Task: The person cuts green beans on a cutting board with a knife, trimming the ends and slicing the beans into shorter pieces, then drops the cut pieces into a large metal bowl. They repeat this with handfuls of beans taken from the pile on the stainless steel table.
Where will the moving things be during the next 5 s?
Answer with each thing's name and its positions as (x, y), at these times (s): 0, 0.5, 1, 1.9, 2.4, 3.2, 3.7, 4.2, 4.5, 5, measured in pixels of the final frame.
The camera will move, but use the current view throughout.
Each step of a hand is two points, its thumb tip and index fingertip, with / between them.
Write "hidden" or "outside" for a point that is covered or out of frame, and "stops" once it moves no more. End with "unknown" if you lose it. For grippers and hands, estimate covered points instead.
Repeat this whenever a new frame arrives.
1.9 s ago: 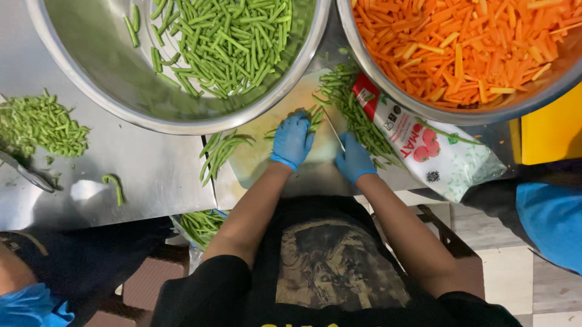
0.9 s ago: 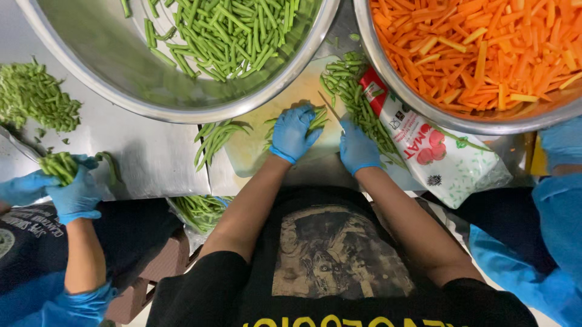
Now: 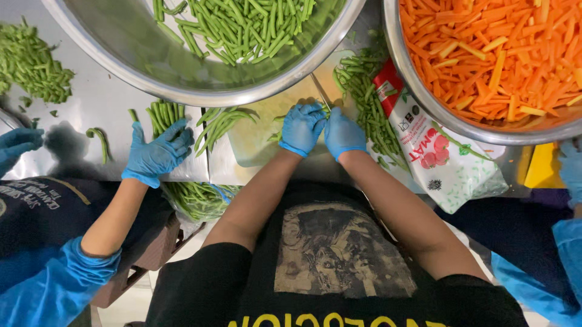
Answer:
kitchen knife: (326, 101) (344, 136) (351, 123) (341, 118) (338, 113) (342, 114) (340, 115) (317, 127) (318, 128) (320, 131)
small bunch of green beans: (300, 121) (304, 120) (299, 123) (303, 118) (309, 114) (316, 111) (311, 112) stops
left hand: (324, 123)/(323, 116) (326, 122)/(325, 113) (286, 129)/(276, 112) (300, 126)/(302, 104) (309, 130)/(303, 105) (321, 126)/(316, 92) (317, 134)/(306, 89) (309, 135)/(300, 116) stops
right hand: (330, 121)/(335, 118) (352, 151)/(355, 150) (351, 141)/(358, 139) (341, 135)/(347, 133) (340, 130)/(346, 127) (340, 130)/(348, 124) (337, 133)/(345, 128) (322, 147)/(326, 143) (324, 147)/(328, 145) (327, 152)/(330, 149)

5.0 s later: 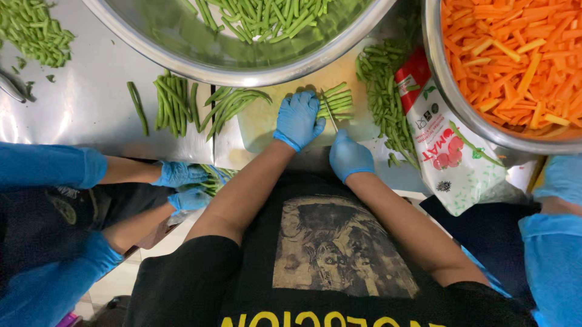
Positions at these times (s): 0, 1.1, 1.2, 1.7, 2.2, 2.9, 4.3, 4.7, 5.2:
kitchen knife: (333, 122) (347, 149) (347, 153) (322, 130) (316, 130) (312, 116) (389, 143) stops
small bunch of green beans: (326, 104) (326, 96) (326, 98) (322, 103) (323, 102) (323, 102) (340, 92) hidden hidden
left hand: (321, 122)/(314, 101) (321, 114)/(317, 92) (314, 113)/(309, 94) (310, 135)/(302, 113) (309, 127)/(304, 113) (307, 124)/(304, 108) (340, 103)/(343, 102) (366, 57)/(370, 41) (347, 105)/(349, 101)
right hand: (339, 144)/(342, 140) (354, 169)/(356, 167) (354, 170)/(357, 169) (327, 149)/(333, 144) (323, 151)/(327, 147) (316, 138)/(321, 133) (383, 155)/(394, 153) stops

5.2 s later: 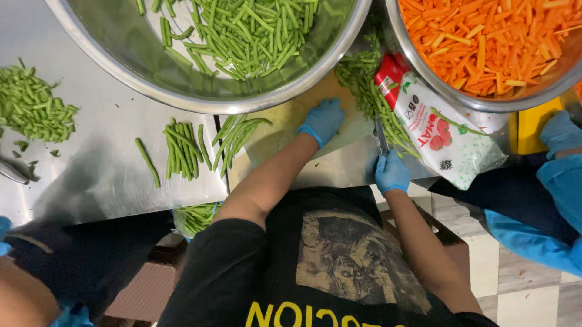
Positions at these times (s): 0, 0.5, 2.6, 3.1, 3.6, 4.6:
kitchen knife: (383, 144) (361, 145) (344, 142) (344, 139) (345, 135) (345, 134)
bunch of curved green beans: (236, 136) (236, 136) (236, 136) (229, 127) (248, 118) (147, 97)
left hand: (336, 120)/(336, 117) (219, 54)/(216, 47) unknown
right hand: (382, 155)/(389, 153) (363, 156)/(368, 157) (348, 154)/(351, 152) (347, 152)/(351, 152) stops

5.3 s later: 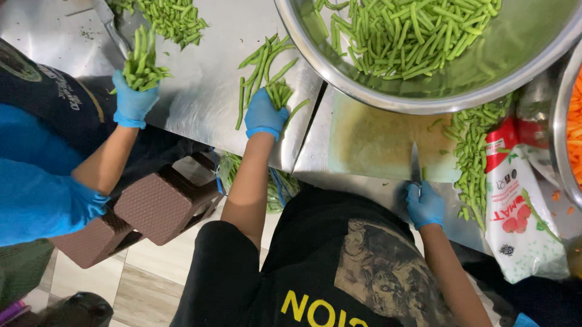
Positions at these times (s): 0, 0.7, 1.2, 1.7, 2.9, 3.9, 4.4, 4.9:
kitchen knife: (416, 170) (439, 175) (421, 170) (401, 155) (425, 157) (421, 147) (435, 154) (413, 167)
bunch of straight green beans: (276, 100) (298, 121) (383, 151) (367, 163) (402, 154) (393, 154) stops
left hand: (287, 107)/(270, 95) (307, 131)/(315, 116) (384, 156)/(388, 143) (367, 169)/(369, 159) (392, 166)/(411, 137) (371, 181)/(392, 131) (371, 175)/(376, 122) (381, 160)/(396, 123)
right hand: (411, 185)/(414, 192) (431, 184)/(436, 187) (426, 184)/(431, 186) (412, 173)/(414, 174) (421, 170)/(426, 167) (420, 161)/(429, 142) (425, 168)/(438, 158) (406, 182)/(413, 179)

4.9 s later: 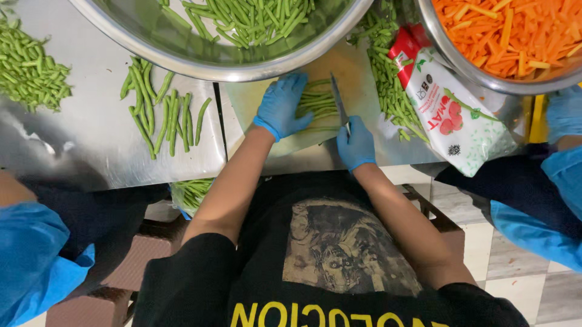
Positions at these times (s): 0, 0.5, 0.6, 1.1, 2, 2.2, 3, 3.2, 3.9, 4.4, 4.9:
kitchen knife: (342, 111) (333, 117) (328, 114) (324, 115) (319, 113) (323, 120) (368, 121) stops
bunch of straight green beans: (314, 104) (320, 102) (319, 103) (319, 103) (316, 105) (318, 103) (309, 105) (314, 111) (329, 94) stops
left hand: (308, 119)/(303, 77) (319, 126)/(308, 80) (316, 119)/(303, 78) (316, 129)/(302, 82) (315, 120)/(301, 89) (314, 119)/(301, 86) (304, 124)/(303, 105) (312, 133)/(314, 115) (330, 145)/(330, 144) (335, 132)/(336, 130) (335, 116)/(343, 89)
right hand: (342, 127)/(348, 122) (334, 134)/(340, 129) (331, 134)/(337, 129) (328, 132)/(332, 128) (322, 129)/(326, 127) (332, 142)/(335, 138) (367, 133)/(375, 132) stops

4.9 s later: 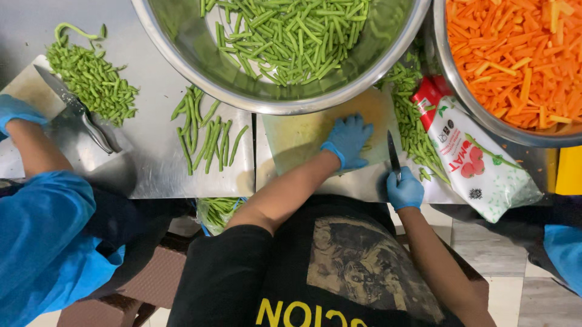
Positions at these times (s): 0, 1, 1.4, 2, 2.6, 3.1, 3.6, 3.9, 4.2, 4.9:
kitchen knife: (394, 158) (395, 158) (394, 156) (394, 156) (396, 156) (480, 136) (465, 128) (446, 131) (443, 129) (465, 132)
bunch of straight green beans: (356, 134) (340, 110) (338, 107) (296, 45) hidden hidden hidden hidden hidden hidden
single blemished green bean: hidden hidden hidden hidden (314, 66) (375, 151) (377, 155) (376, 159) (376, 152) hidden
left hand: (359, 152)/(368, 128) (325, 104)/(353, 70) (322, 92)/(352, 67) (288, 31)/(289, 14) (300, 71)/(294, 61) (364, 158)/(354, 149) (362, 155)/(356, 149) (359, 155)/(361, 150) (359, 147)/(359, 142) (324, 84)/(297, 43)
right hand: (392, 173)/(397, 173) (391, 171)/(397, 171) (391, 171)/(396, 172) (391, 169)/(398, 170) (390, 166)/(395, 165) (411, 168)/(409, 145) (414, 162)/(401, 150) (412, 161)/(394, 153) (412, 160)/(392, 151) (440, 140)/(452, 134)

